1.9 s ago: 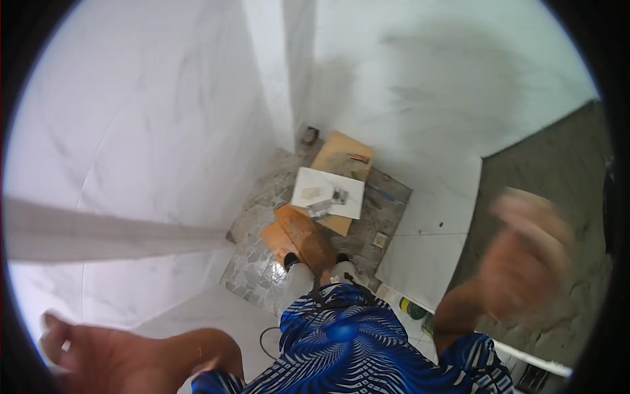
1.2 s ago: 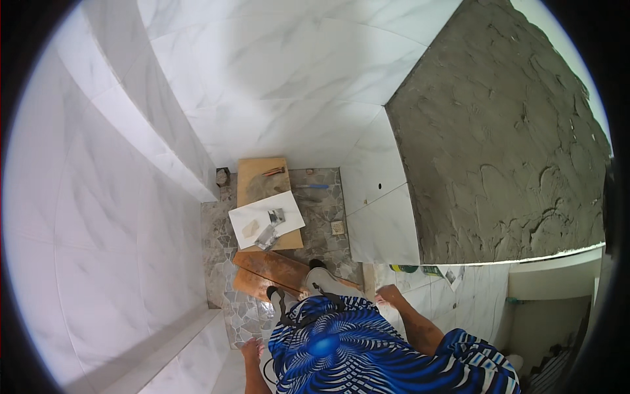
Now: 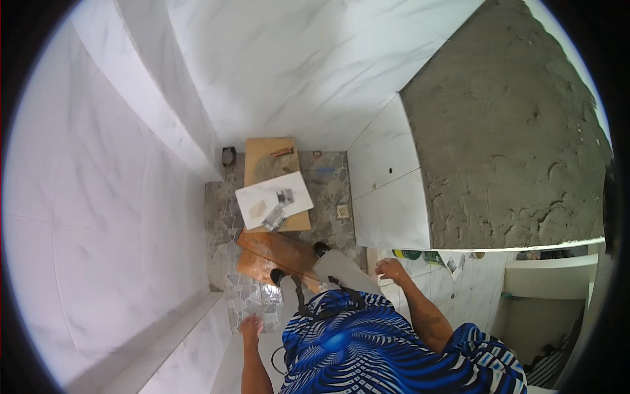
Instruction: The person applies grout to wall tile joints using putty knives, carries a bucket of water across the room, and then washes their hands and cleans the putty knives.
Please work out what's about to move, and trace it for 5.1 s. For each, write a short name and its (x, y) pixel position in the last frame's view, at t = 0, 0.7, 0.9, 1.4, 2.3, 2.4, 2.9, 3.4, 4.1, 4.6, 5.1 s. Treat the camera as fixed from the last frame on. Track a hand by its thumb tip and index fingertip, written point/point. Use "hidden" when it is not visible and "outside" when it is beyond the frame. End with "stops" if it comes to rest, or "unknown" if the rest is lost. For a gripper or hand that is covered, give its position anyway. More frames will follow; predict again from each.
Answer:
wide steel putty knife: (274, 218) (274, 218) (274, 218) (274, 218) (274, 218) (274, 218) (270, 222) (267, 226) (266, 233) (241, 243) (241, 243)
smaller putty knife with black grip: (285, 196) (285, 196) (285, 196) (285, 196) (280, 197) (280, 197) (284, 201) (284, 211) (290, 217) (271, 216) (263, 215)
left hand: (252, 315)/(254, 314) (268, 309)/(272, 308) (295, 295)/(297, 295) (302, 289)/(305, 291) (261, 225)/(259, 227) (262, 222)/(261, 226) (258, 233)/(259, 236) (257, 244)/(257, 245) (256, 252)/(255, 253) (228, 252)/(230, 249) (231, 249)/(233, 247)
right hand: (378, 265)/(376, 267) (305, 181)/(307, 183) (294, 149)/(296, 149) (275, 152)/(272, 146) (275, 195)/(273, 186) (274, 198)/(271, 189) (274, 210)/(272, 204) (272, 224)/(274, 218) (275, 230)/(277, 226) (262, 233)/(262, 228) (264, 229)/(257, 227)

